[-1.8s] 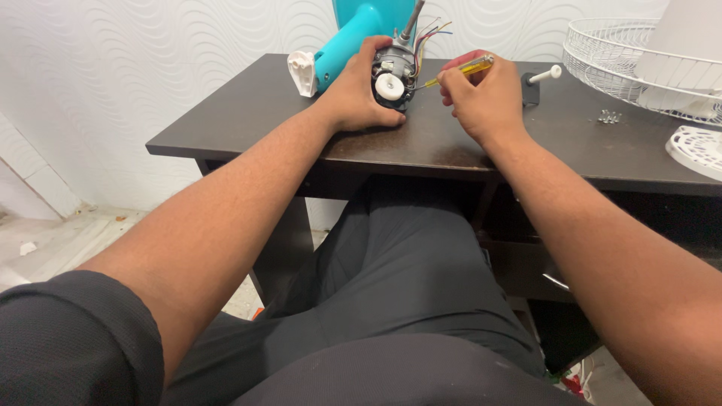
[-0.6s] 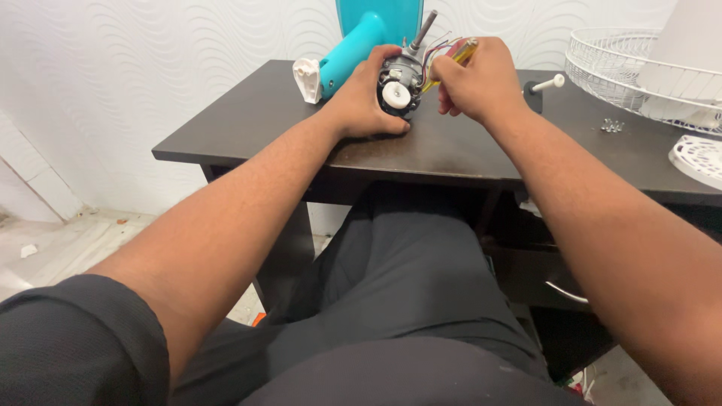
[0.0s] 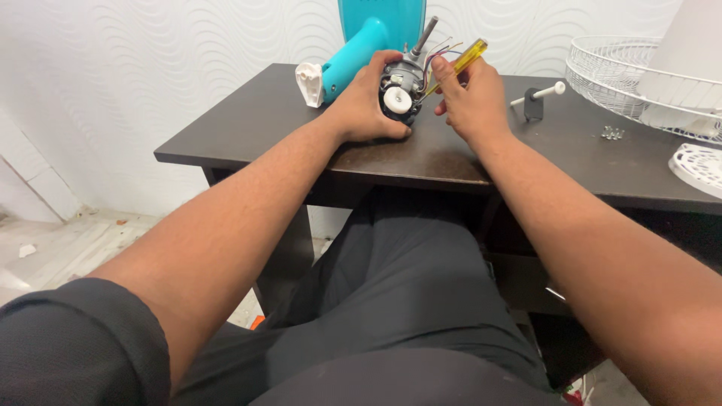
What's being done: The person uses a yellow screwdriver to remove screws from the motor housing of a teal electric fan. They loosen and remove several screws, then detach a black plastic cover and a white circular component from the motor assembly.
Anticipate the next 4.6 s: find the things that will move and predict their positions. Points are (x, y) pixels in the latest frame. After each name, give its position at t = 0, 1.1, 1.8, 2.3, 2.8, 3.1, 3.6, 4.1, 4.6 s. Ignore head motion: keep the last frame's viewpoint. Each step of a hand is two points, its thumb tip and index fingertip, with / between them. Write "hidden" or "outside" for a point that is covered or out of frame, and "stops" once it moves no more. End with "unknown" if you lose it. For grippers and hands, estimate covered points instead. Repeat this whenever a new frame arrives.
yellow screwdriver: (460, 63) (433, 87) (428, 84) (428, 80) (424, 78) (428, 78) (427, 80) (423, 79) (427, 74)
fan motor with white gear: (403, 88) (398, 90) (391, 83) stops
left hand: (404, 133)/(396, 56) (405, 134)/(388, 55) (410, 120)/(372, 56) (409, 123)/(370, 53) (408, 115)/(369, 51) (409, 117)/(371, 51) (410, 127)/(375, 49) stops
right hand: (432, 58)/(438, 73) (414, 107)/(424, 111) (414, 101)/(422, 107) (408, 96)/(417, 98) (411, 91)/(419, 102) (408, 94)/(419, 98) (408, 98)/(416, 103) (408, 100)/(415, 106) (409, 92)/(412, 105)

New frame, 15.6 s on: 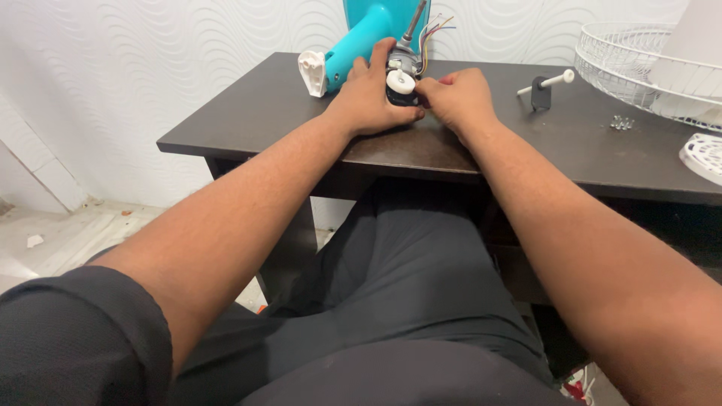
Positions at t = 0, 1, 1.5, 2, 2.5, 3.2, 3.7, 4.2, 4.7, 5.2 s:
yellow screwdriver: hidden (433, 111) (433, 111) (433, 112) (432, 111) (434, 113) (429, 103) (439, 117) (451, 83) (435, 99)
fan motor with white gear: (404, 74) (402, 76) (402, 76) (401, 76) (404, 76) (402, 75) (394, 69) stops
left hand: (418, 119)/(386, 36) (414, 121)/(387, 38) (414, 122)/(386, 37) (415, 120)/(385, 36) (414, 119)/(386, 36) (410, 117)/(386, 36) (406, 107)/(369, 37) (412, 105)/(369, 42) (414, 101)/(363, 37) (412, 101)/(364, 38)
right hand: (421, 87)/(432, 95) (423, 87)/(422, 96) (424, 86)/(423, 94) (416, 93)/(423, 96) (417, 90)/(424, 96) (420, 97)/(428, 95) (450, 113)/(430, 108) (448, 120)/(438, 109) (465, 97)/(464, 91) (447, 102)/(448, 102)

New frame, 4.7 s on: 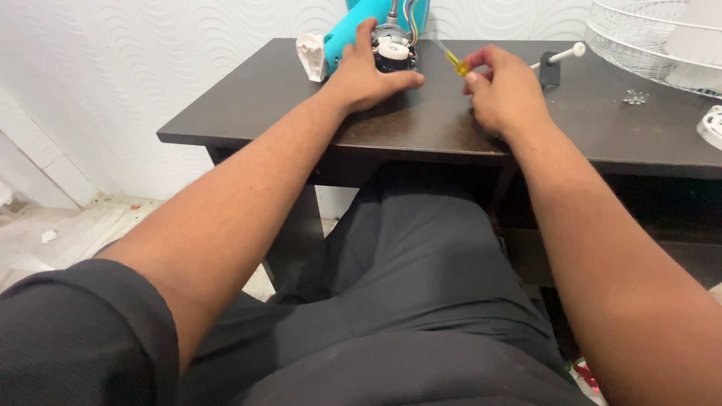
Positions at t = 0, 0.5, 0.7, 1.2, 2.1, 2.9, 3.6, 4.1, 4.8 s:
yellow screwdriver: (456, 63) (438, 80) (436, 84) (436, 79) (433, 83) (429, 79) (443, 104) stops
left hand: (417, 84)/(362, 17) (415, 84)/(364, 19) (416, 84)/(365, 19) (419, 86)/(369, 21) (416, 89)/(368, 21) (415, 89)/(368, 21) (415, 93)/(374, 18) (417, 103)/(383, 14) (416, 99)/(381, 14)
right hand: (471, 78)/(469, 71) (451, 83)/(452, 83) (446, 86)/(451, 86) (443, 84)/(451, 81) (438, 88)/(449, 83) (438, 79)/(449, 82) (423, 71)/(441, 73) (419, 74)/(435, 71) (447, 73)/(459, 77)

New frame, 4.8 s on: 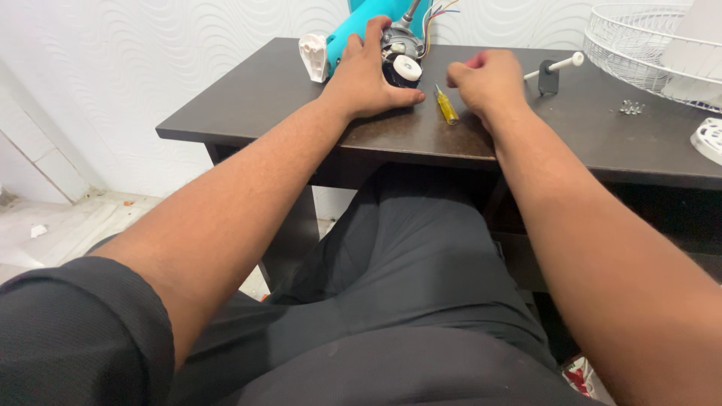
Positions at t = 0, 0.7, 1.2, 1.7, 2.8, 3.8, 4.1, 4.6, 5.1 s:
left hand: (418, 102)/(384, 16) (414, 97)/(377, 18) (415, 97)/(377, 20) (413, 97)/(375, 19) (411, 96)/(372, 20) stops
right hand: (449, 77)/(461, 80) (634, 118)/(646, 114) (630, 123)/(644, 117) (639, 131)/(647, 123) (624, 124)/(636, 124) (624, 125)/(635, 113) (596, 143)/(610, 141) (580, 128)/(605, 138) (581, 118)/(608, 135)

